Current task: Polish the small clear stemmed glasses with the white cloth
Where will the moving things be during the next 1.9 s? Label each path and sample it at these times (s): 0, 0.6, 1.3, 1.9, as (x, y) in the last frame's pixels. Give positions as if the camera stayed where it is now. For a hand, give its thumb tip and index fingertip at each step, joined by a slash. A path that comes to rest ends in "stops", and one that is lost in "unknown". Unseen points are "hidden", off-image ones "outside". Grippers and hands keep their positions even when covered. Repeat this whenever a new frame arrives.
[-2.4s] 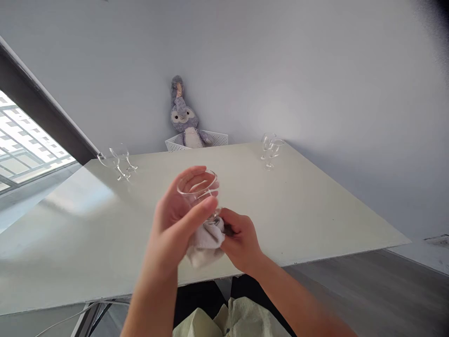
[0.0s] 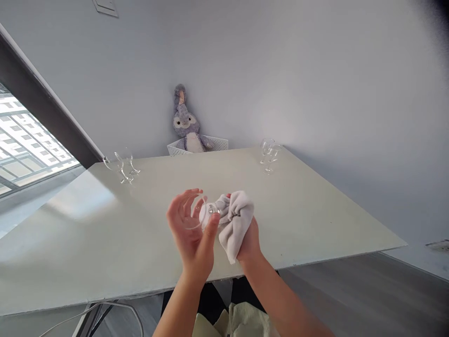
small clear stemmed glass: (199, 212) (199, 214) (202, 202) (210, 197)
white cloth: (235, 223) (218, 227) (220, 240) (229, 230)
left hand: (215, 214)/(190, 196) (220, 217)/(192, 198) (219, 202)/(202, 182) (222, 203)/(210, 179)
right hand: (235, 204)/(227, 207) (215, 215)/(210, 209) (221, 214)/(219, 201) (231, 204)/(235, 203)

